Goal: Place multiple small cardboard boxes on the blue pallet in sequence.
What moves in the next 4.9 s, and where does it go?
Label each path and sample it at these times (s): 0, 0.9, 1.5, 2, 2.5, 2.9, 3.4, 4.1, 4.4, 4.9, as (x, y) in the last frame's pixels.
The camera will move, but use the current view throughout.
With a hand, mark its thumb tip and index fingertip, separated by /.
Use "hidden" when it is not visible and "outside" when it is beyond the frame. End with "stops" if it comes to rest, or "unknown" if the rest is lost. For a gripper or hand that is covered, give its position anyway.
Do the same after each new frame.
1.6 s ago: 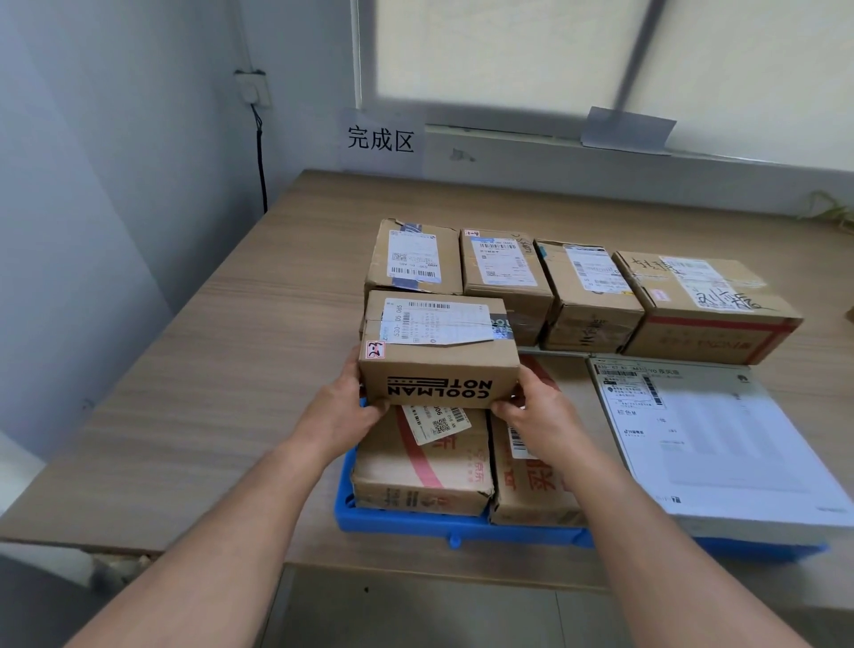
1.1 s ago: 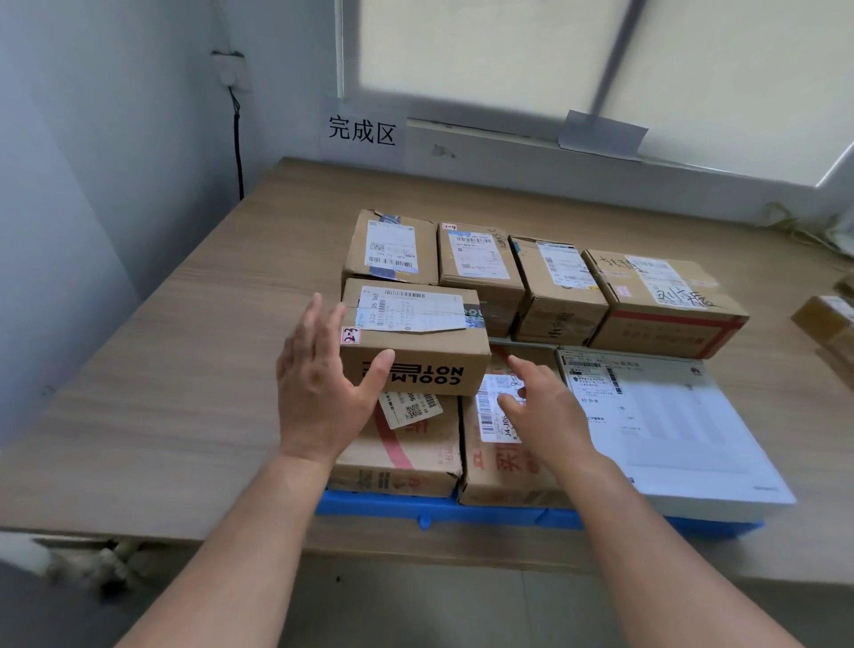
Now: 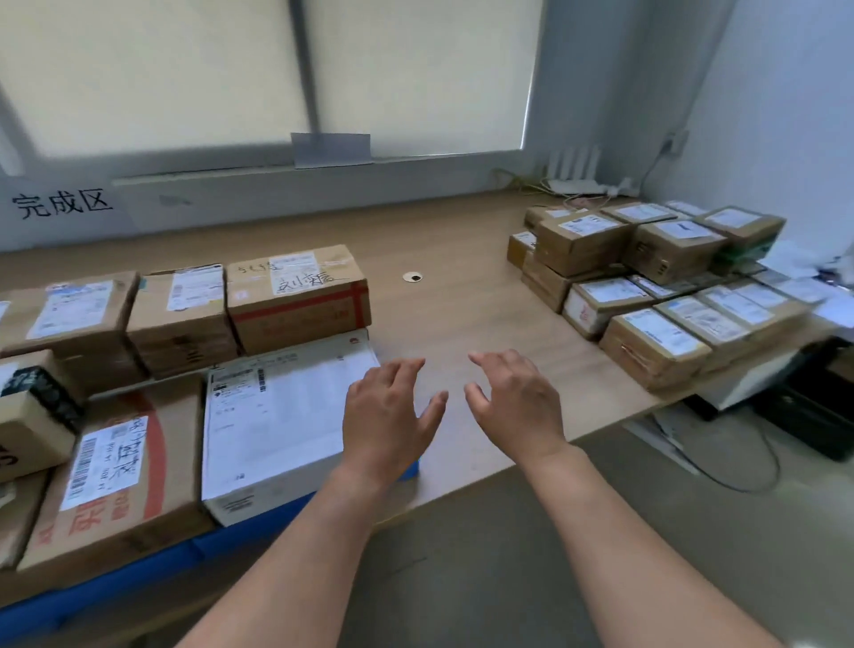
cardboard box with black scribble on label: (674, 249) (674, 249) (674, 249) (674, 249) (675, 246) (681, 244) (671, 239) (579, 252) (525, 281) (398, 335)
left hand: (441, 393)/(417, 366) (625, 290)/(606, 265) (654, 256)/(631, 239) (686, 237)/(645, 231) (680, 239)/(649, 234) (681, 249)/(659, 229) (656, 253)/(636, 228) (553, 278)/(512, 269) (488, 348)/(440, 333) (365, 427)/(297, 419)
right hand: (473, 378)/(473, 347) (654, 294)/(657, 279) (703, 265)/(707, 255) (726, 245)/(732, 239) (722, 238)/(719, 240) (725, 237)/(712, 238) (730, 239)/(702, 219) (645, 260)/(606, 231) (607, 284)/(548, 258) (472, 330)/(431, 301)

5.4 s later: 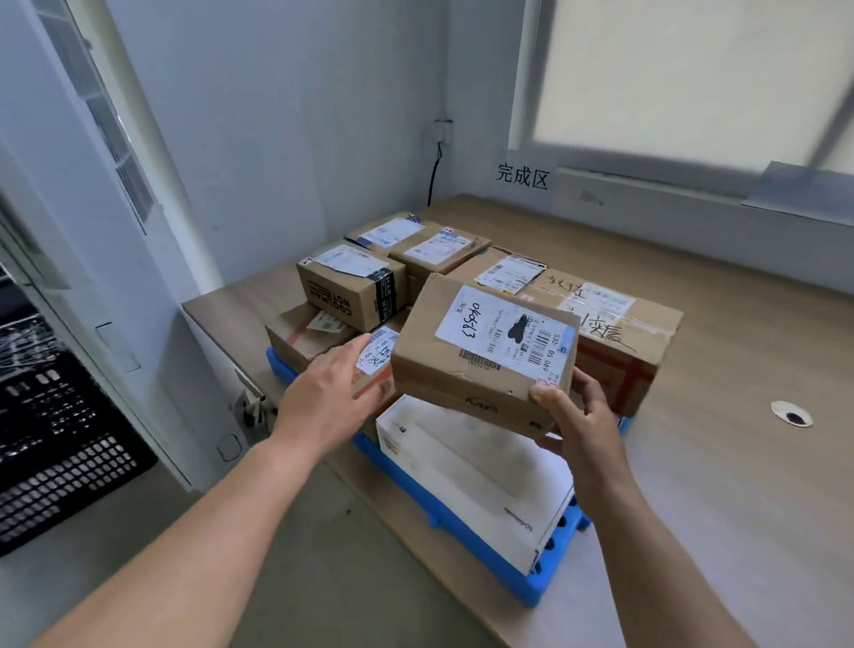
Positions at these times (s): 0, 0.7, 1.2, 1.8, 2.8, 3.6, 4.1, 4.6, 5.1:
cardboard box with black scribble on label: (486, 354) (437, 317) (416, 307) (418, 308) (421, 302) stops
cardboard box with red tape: (607, 331) (607, 331) (607, 331) (607, 331) (607, 331) (591, 330) (589, 331) (583, 326) (583, 326)
left hand: (387, 372)/(366, 324) (368, 323)/(361, 256) (367, 307)/(379, 252) (372, 302)/(388, 265) (474, 287)/(484, 244) (517, 307)/(532, 284) (527, 316)/(537, 281) (615, 394)/(616, 360) (763, 570)/(764, 499)
right hand: (533, 391)/(553, 360) (453, 337)/(491, 329) (422, 319)/(465, 320) (423, 319)/(466, 315) (567, 338)/(601, 330) (629, 390)/(643, 364) (633, 398)/(675, 369) (702, 480)/(733, 452) outside

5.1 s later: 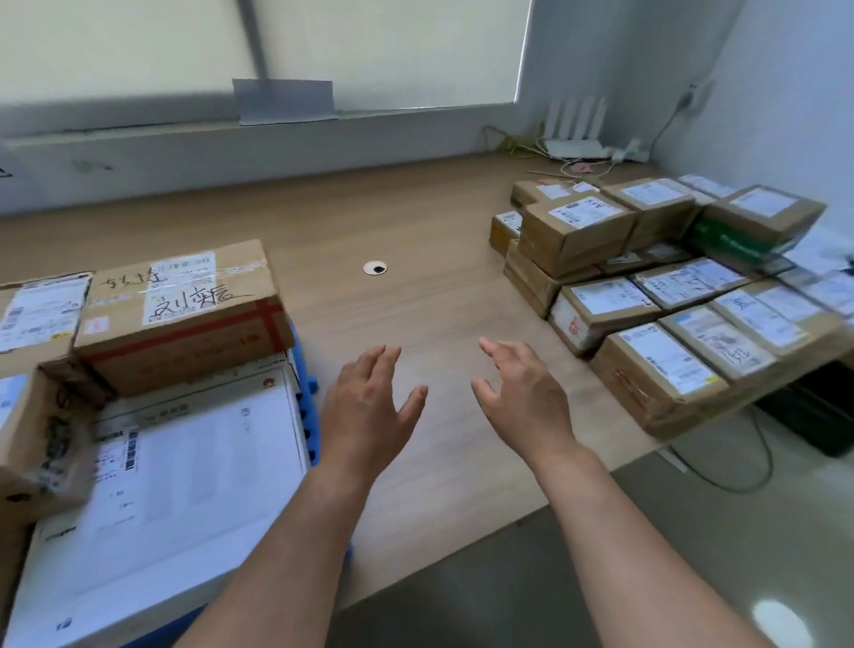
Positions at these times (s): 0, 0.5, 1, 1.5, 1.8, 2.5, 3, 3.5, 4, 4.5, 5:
cardboard box with green tape: (754, 224) (754, 224) (754, 224) (754, 224) (754, 224) (755, 223) (771, 220) (751, 220) (666, 242) (562, 309) (400, 350)
left hand: (420, 383)/(393, 341) (668, 351)/(627, 313) (810, 323)/(763, 286) (803, 247)/(762, 221) (786, 226)/(739, 207) (776, 216)/(726, 220) (789, 231)/(757, 215) (796, 222)/(739, 213) (712, 296)/(664, 277) (654, 429)/(584, 418) (458, 509)/(362, 505)
right hand: (480, 373)/(483, 332) (720, 357)/(719, 327) (848, 336)/(849, 317) (843, 251)/(846, 235) (829, 232)/(835, 216) (806, 199)/(795, 213) (846, 213)/(800, 207) (853, 209)/(793, 198) (775, 226)/(725, 213) (666, 291)/(667, 288) (502, 327)/(497, 327)

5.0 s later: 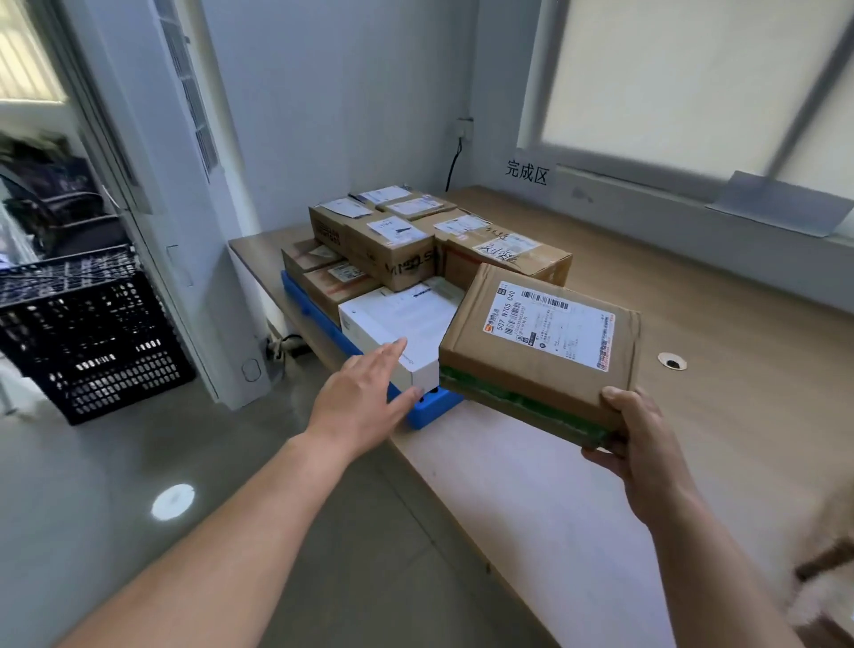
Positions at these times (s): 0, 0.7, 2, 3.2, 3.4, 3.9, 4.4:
cardboard box with green tape: (540, 351) (478, 306) (475, 297) (466, 288) stops
left hand: (422, 379)/(403, 324) (402, 296)/(394, 255) (404, 259)/(419, 232) (447, 328)/(454, 327) (493, 374)/(495, 367) (676, 541)/(687, 468) (853, 588)/(848, 508)
right hand: (604, 393)/(601, 389) (499, 310)/(513, 306) (478, 273)/(482, 285) (514, 378)/(536, 360) (564, 435)/(592, 416) (759, 628)/outside outside

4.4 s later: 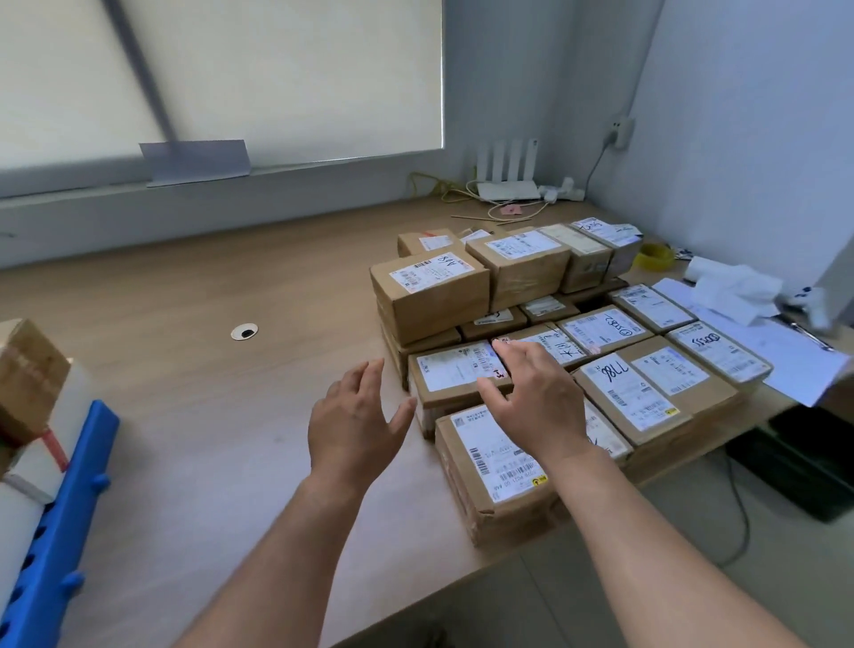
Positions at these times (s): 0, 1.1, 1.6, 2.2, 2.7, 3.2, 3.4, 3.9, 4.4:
cardboard box marked A68: (430, 290) (430, 285) (430, 288) (408, 333) (363, 402) (178, 470) (25, 527) outside outside
left hand: (409, 392)/(375, 351) (403, 283)/(384, 278) (396, 309)/(377, 285) (352, 371)/(332, 332) (235, 450)/(219, 407) (8, 575)/outside outside outside unknown
right hand: (484, 382)/(498, 347) (468, 279)/(489, 259) (473, 276)/(479, 281) (458, 355)/(466, 306) (422, 429)/(430, 374) (235, 511)/(267, 418) (75, 568)/(126, 474) outside outside

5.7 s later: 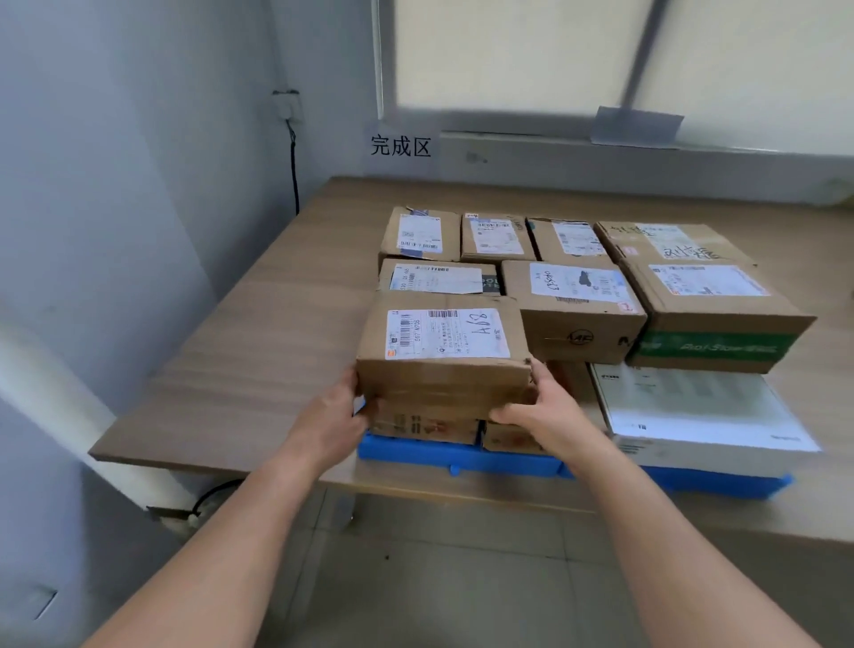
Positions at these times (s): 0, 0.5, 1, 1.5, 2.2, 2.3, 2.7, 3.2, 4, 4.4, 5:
plain brown cardboard box: hidden hidden hidden hidden hidden hidden hidden (369, 280) (382, 284) (390, 286) (397, 283)
left hand: (379, 396)/(378, 360) (379, 402)/(376, 361) (381, 399)/(377, 356) (376, 394)/(379, 359) (377, 403)/(378, 365) (377, 404)/(373, 363) (341, 323)/(333, 295) (321, 293)/(317, 276) (369, 278)/(383, 269) (374, 262)/(383, 249) (389, 209)/(405, 231)
right hand: (486, 412)/(513, 352) (480, 410)/(516, 349) (488, 396)/(511, 348) (490, 385)/(507, 351) (494, 426)/(505, 369) (503, 414)/(513, 360) (531, 302)/(533, 269) (442, 238)/(448, 221) (371, 225)/(398, 204) (377, 232)/(404, 219) (377, 241)/(406, 218)

